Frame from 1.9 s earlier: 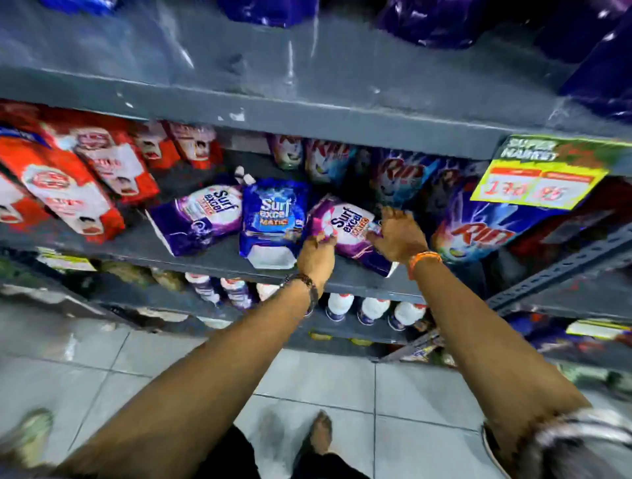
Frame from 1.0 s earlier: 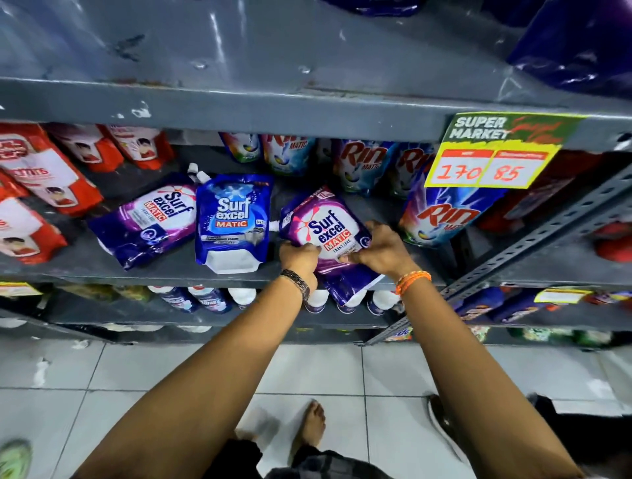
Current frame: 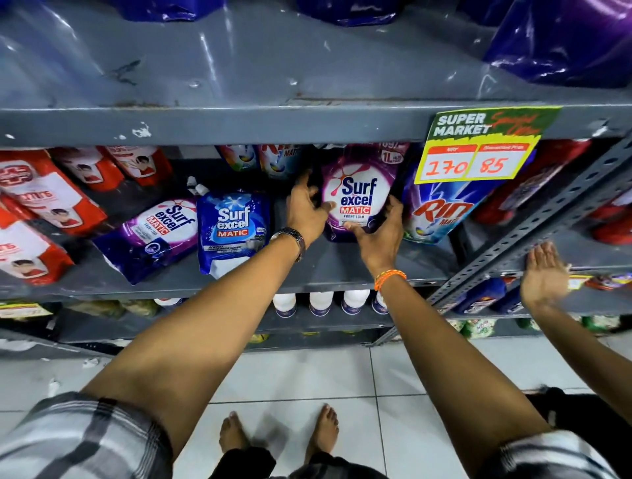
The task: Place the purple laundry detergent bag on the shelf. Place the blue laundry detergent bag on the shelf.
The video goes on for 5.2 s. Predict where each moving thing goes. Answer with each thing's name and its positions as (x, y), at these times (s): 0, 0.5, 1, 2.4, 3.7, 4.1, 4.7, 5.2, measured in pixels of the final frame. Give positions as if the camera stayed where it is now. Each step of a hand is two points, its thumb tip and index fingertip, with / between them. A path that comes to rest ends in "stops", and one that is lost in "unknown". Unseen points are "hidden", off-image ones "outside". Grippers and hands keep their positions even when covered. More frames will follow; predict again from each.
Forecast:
purple Surf Excel detergent pouch: (357, 193) (472, 198) (472, 198) (472, 198) (472, 198) (472, 198) (472, 198) (158, 119)
blue Surf Excel detergent pouch: (233, 230) (233, 230) (328, 221) (274, 200) stops
purple Surf Excel detergent pouch: (153, 234) (153, 234) (153, 234) (195, 249) (158, 173) (94, 176) stops
left hand: (331, 209)/(311, 176) (278, 214)/(266, 212) (309, 249)/(310, 221) (180, 244)/(167, 227) (144, 199)/(109, 159) (97, 235)/(54, 196) (143, 236)/(139, 191) (198, 186)/(174, 143)
right hand: (345, 226)/(386, 199) (329, 214)/(346, 213) (337, 234)/(347, 211) (247, 274)/(255, 260) (173, 173)/(197, 152) (135, 205)/(142, 189) (174, 211)/(216, 174) (206, 169)/(226, 139)

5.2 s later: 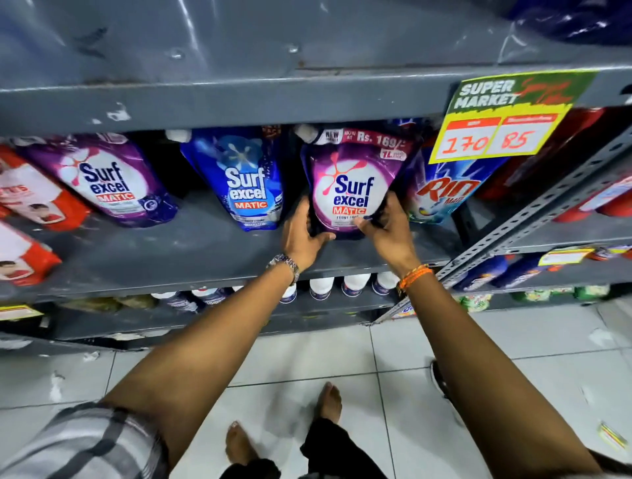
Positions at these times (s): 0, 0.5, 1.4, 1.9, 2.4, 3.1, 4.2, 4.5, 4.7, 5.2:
purple Surf Excel detergent pouch: (354, 184) (437, 249) (320, 299) (320, 299) (320, 299) (320, 299) (320, 299) (320, 299) (320, 299) outside
blue Surf Excel detergent pouch: (243, 180) (243, 180) (243, 180) (314, 278) (350, 246) (453, 278) hidden hidden hidden hidden
left hand: (335, 236)/(309, 198) (413, 302)/(401, 269) (348, 377)/(335, 348) (313, 319)/(281, 273) (342, 288)/(319, 248) (402, 347)/(373, 301) (196, 97)/(145, 4) outside (70, 103)/outside (178, 65)/outside
right hand: (355, 221)/(370, 194) (447, 284)/(459, 252) (428, 324)/(446, 304) (324, 295)/(336, 262) (362, 255)/(369, 238) (420, 286)/(421, 268) outside unknown

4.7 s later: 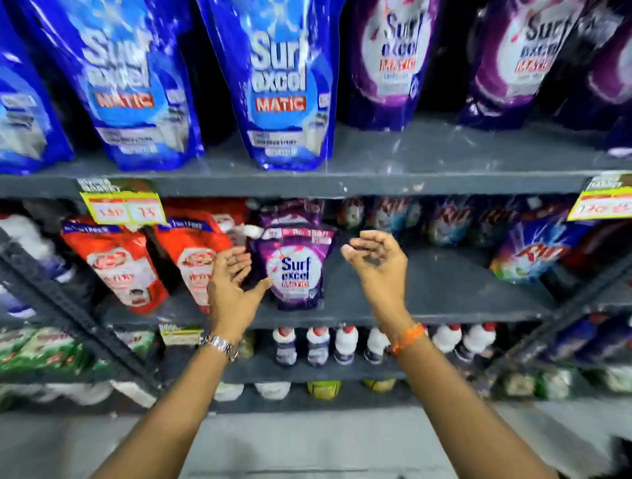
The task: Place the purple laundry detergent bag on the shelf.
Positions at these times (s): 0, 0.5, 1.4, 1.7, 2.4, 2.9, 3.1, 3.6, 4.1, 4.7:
purple Surf Excel detergent pouch: (294, 269) (304, 228) (353, 442) (362, 423) (401, 307) (480, 176) stops
purple Surf Excel detergent pouch: (293, 211) (293, 211) (293, 211) (293, 211) (293, 211) (293, 211) (293, 211) (413, 257) (375, 321) (333, 430)
left hand: (272, 284)/(249, 255) (304, 270)/(274, 228) outside/(331, 455) outside/(341, 438) (397, 361)/(370, 315) (401, 328)/(388, 289) (386, 354)/(370, 316) (415, 300)/(365, 254) (361, 360)/(335, 318) outside/(313, 447)
right hand: (345, 251)/(359, 238) (325, 243)/(329, 223) (380, 456)/(377, 438) (385, 431)/(383, 421) (418, 312)/(419, 307) (557, 247)/(561, 233) (547, 301)/(554, 292) (436, 270)/(444, 246) (387, 329)/(387, 317) (352, 456)/(353, 448)

